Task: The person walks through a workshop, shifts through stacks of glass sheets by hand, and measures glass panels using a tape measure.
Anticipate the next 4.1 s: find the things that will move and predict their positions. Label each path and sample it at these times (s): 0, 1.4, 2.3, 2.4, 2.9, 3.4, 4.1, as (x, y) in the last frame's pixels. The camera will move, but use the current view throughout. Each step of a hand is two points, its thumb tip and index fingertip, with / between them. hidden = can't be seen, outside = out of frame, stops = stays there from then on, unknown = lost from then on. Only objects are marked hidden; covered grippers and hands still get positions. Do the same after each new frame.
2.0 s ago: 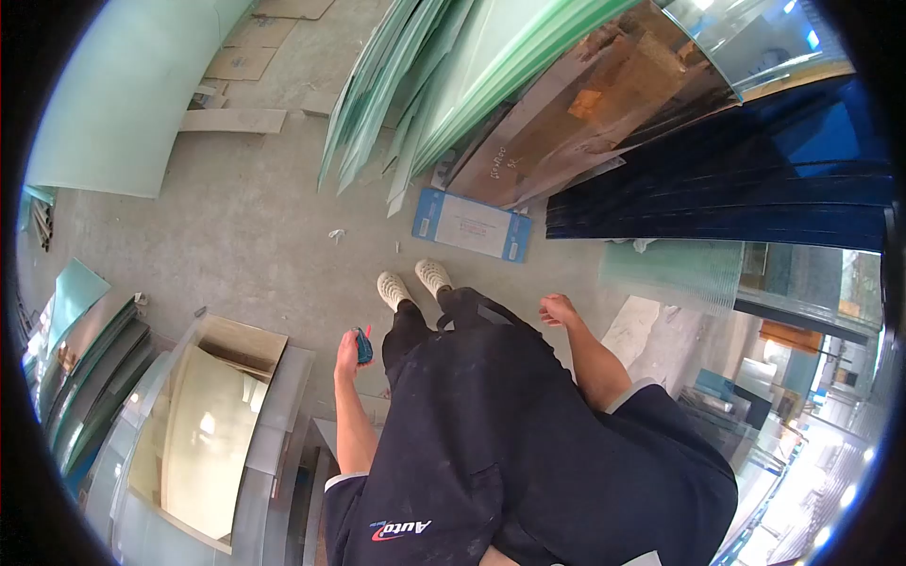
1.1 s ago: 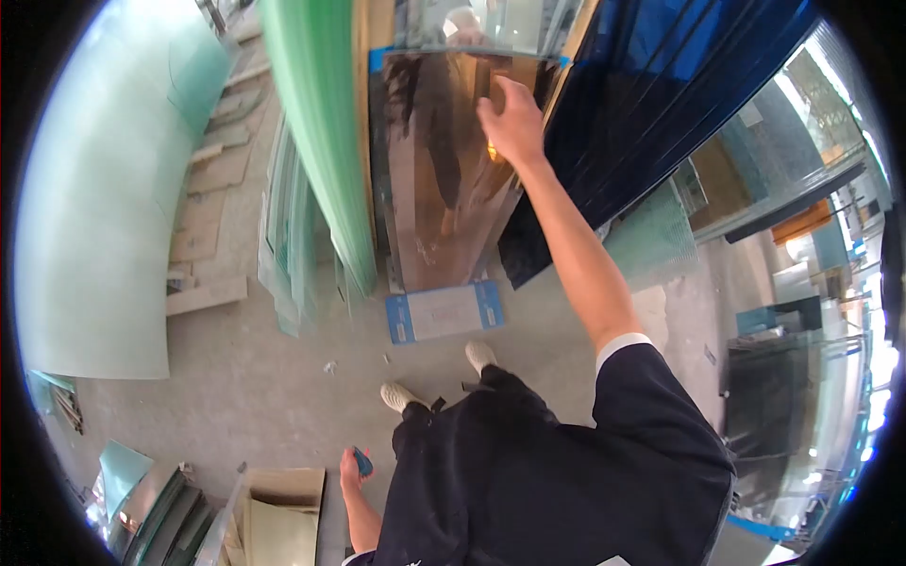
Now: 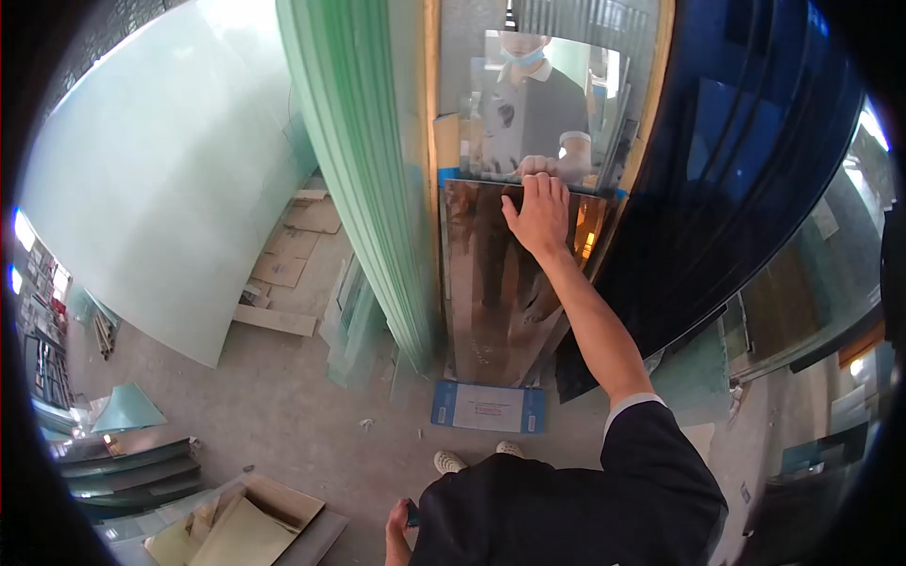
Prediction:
blue tape measure with red strap: (412, 515) (396, 404) (502, 331) (501, 325) (485, 347) (461, 375) (433, 406)
bronze mirror sheet: (510, 276) (529, 357) (506, 351) (500, 349) (536, 344) (538, 363) (532, 378)
black glass sheet: hidden (508, 265) (508, 265) (508, 265) (508, 265) (508, 265) (499, 285)
left hand: (407, 500)/(413, 506) (406, 411)/(406, 376) (506, 343)/(492, 279) (509, 339)/(495, 274) (490, 349)/(486, 286) (478, 376)/(482, 325) (469, 391)/(480, 359)
right hand: (510, 198)/(528, 186) (493, 333)/(514, 324) (543, 284)/(560, 254) (570, 257)/(582, 229) (535, 213)/(534, 185) (518, 226)/(525, 193) (460, 204)/(459, 191)

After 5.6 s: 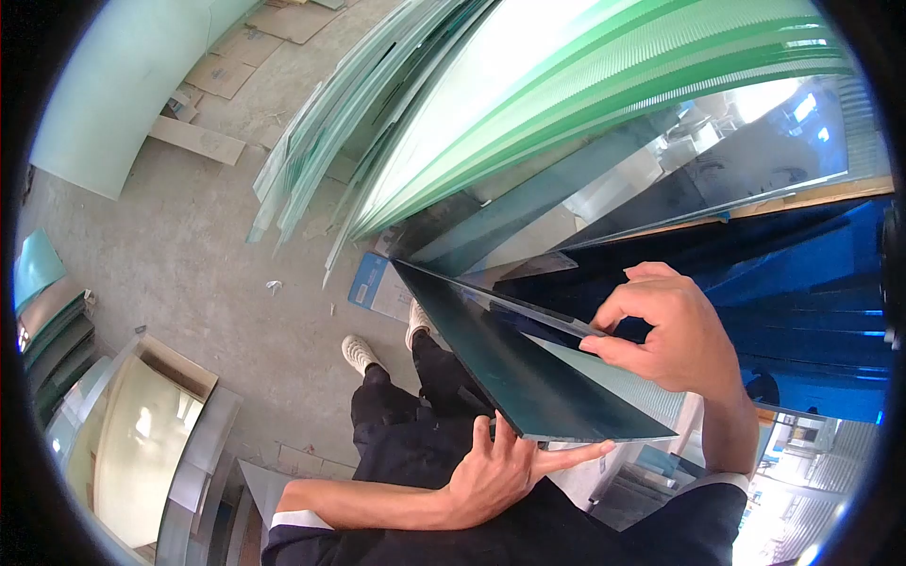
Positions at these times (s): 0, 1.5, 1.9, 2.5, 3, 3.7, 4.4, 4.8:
blue tape measure with red strap: hidden hidden hidden (635, 377) (468, 372) (312, 460) (289, 469) (278, 474)
bronze mirror sheet: (517, 371) (501, 360) (520, 305) (522, 264) (519, 219) (516, 216) (516, 216) hidden
black glass sheet: (517, 304) (514, 336) (531, 279) hidden hidden hidden hidden hidden
left hand: (547, 463)/(599, 448) (546, 449)/(605, 449) (571, 417)/(647, 382) (629, 374)/(687, 308) (476, 385)/(465, 320) (306, 443)/(313, 450) (260, 442)/(268, 439) (252, 454)/(268, 461)
right hand: (599, 343)/(614, 335) (566, 419)/(584, 404) (618, 352)/(627, 339) (696, 376)/(687, 302) (701, 226)/(699, 211) (626, 301)/(653, 256) (356, 373)/(362, 375) (223, 328)/(236, 334)

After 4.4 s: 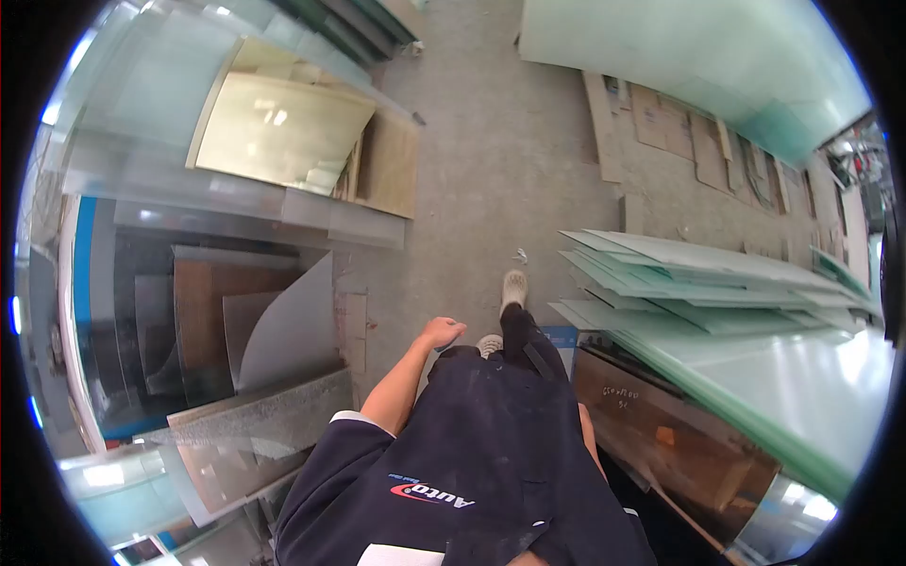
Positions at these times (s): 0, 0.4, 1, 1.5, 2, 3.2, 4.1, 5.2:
blue tape measure with red strap: (417, 348) (404, 335) (385, 231) (376, 156) hidden hidden hidden hidden
left hand: (466, 329)/(456, 329) (417, 307)/(406, 319) (389, 208)/(397, 233) (372, 133)/(375, 154) (358, 45)/(356, 63) outside outside outside
right hand: (566, 396)/(560, 398) (562, 274)/(554, 284) (492, 60)/(494, 68) (486, 47)/(491, 55) (496, 23)/(505, 30) outside outside outside

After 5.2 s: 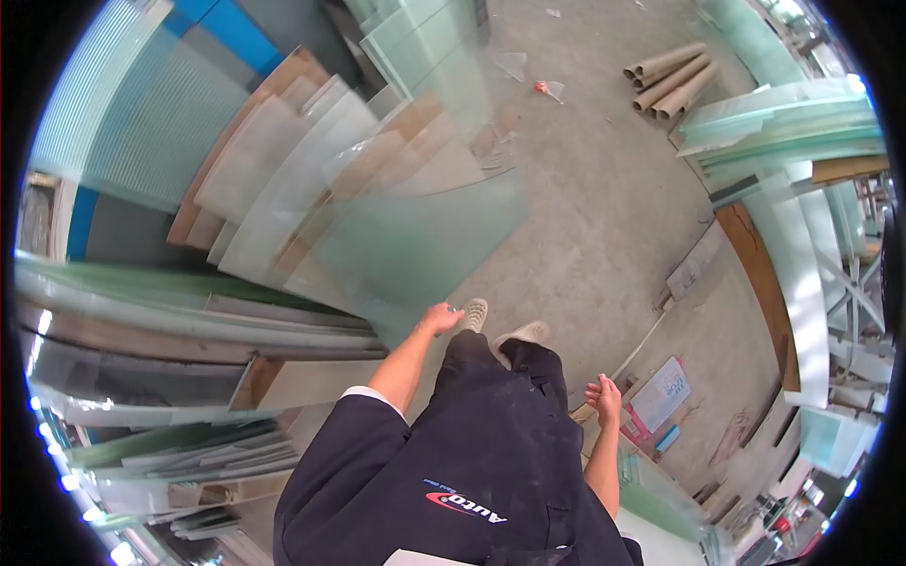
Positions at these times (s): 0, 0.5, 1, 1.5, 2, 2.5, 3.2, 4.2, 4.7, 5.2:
blue tape measure with red strap: hidden hidden (658, 215) (726, 219) (767, 223) (784, 286) (791, 345) hidden hidden (806, 462)
left hand: (464, 312)/(447, 308) (563, 258)/(545, 260) (673, 216)/(661, 215) (706, 185)/(694, 184) (770, 231)/(767, 230) (791, 297)/(785, 292) (792, 353)/(789, 347) (808, 418)/(807, 415) (809, 440)/(806, 441) (805, 465)/(804, 463)
right hand: (603, 376)/(598, 376) (637, 358)/(628, 364) (741, 312)/(734, 311) (760, 316)/(753, 319) (695, 332)/(692, 325) (750, 393)/(745, 392) (795, 426)/(794, 424) (791, 473)/(790, 472) (800, 489)/(800, 487) (772, 482)/(772, 481)

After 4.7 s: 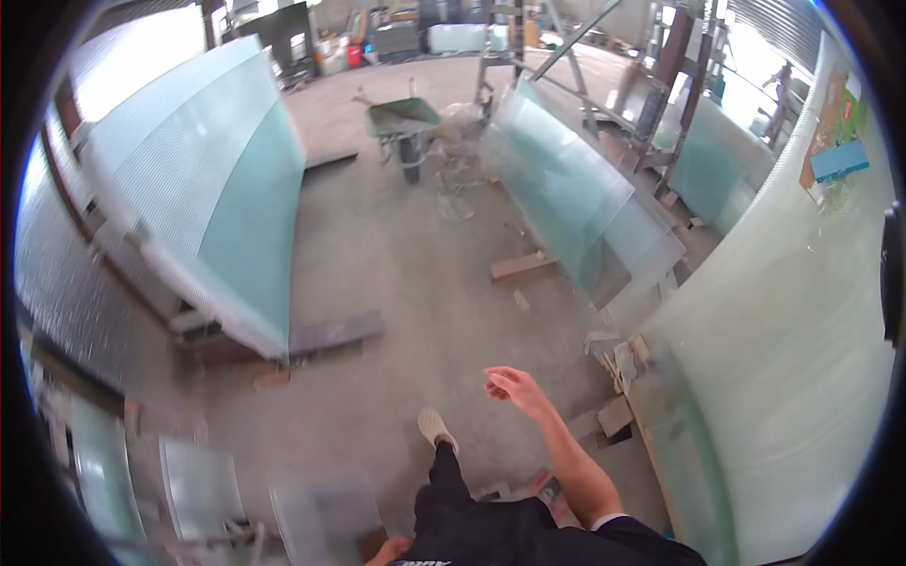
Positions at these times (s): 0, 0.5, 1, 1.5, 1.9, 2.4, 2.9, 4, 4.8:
blue tape measure with red strap: hidden (343, 301) (322, 232) (311, 190) (306, 167) (300, 137) (297, 117) hidden (363, 62)
left hand: (406, 546)/(412, 536) (349, 296)/(345, 295) (365, 244)/(364, 251) (334, 193)/(335, 200) (307, 161)/(306, 168) (305, 132)/(304, 138) (299, 115)/(298, 118) (321, 87)/(320, 90) (364, 62)/(363, 63)
right hand: (496, 376)/(487, 376) (509, 395)/(510, 405) (464, 209)/(467, 217) (401, 151)/(403, 156) (380, 149)/(382, 153) (337, 104)/(339, 108) (351, 103)/(352, 106) (351, 77)/(351, 79) (389, 73)/(387, 74)

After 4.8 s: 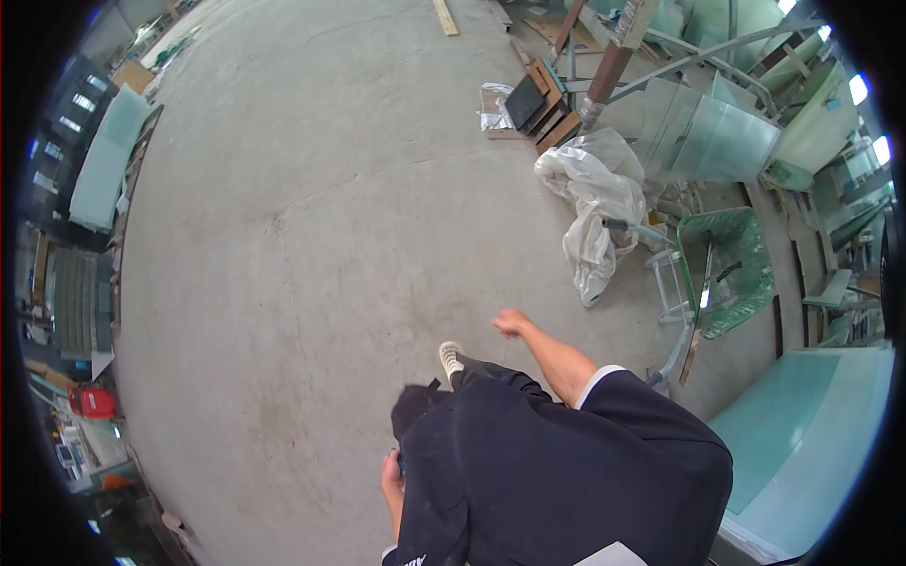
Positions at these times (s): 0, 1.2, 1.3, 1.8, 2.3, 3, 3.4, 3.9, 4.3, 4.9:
blue tape measure with red strap: (401, 463) (378, 89) (392, 81) (432, 50) (450, 24) (470, 38) (466, 41) (464, 39) (463, 39) (455, 38)
bunch of small dark glass panels: (529, 99) (529, 99) (529, 99) (529, 99) (529, 99) (528, 87) (525, 82) (526, 75) (529, 71) (537, 63)
left hand: (398, 455)/(401, 460) (387, 80)/(381, 88) (403, 72)/(396, 82) (439, 48)/(433, 53) (456, 25)/(450, 28) (476, 38)/(468, 41) (472, 41)/(464, 45) (469, 39)/(463, 42) (468, 40)/(462, 42) (460, 39)/(455, 41)
right hand: (490, 322)/(501, 332) (510, 122)/(509, 131) (514, 96)/(514, 103) (530, 59)/(536, 67) (546, 57)/(556, 57) (540, 62)/(546, 61) (535, 63)/(540, 60) (533, 62)/(538, 59) (533, 62)/(538, 60) (542, 63)/(553, 63)

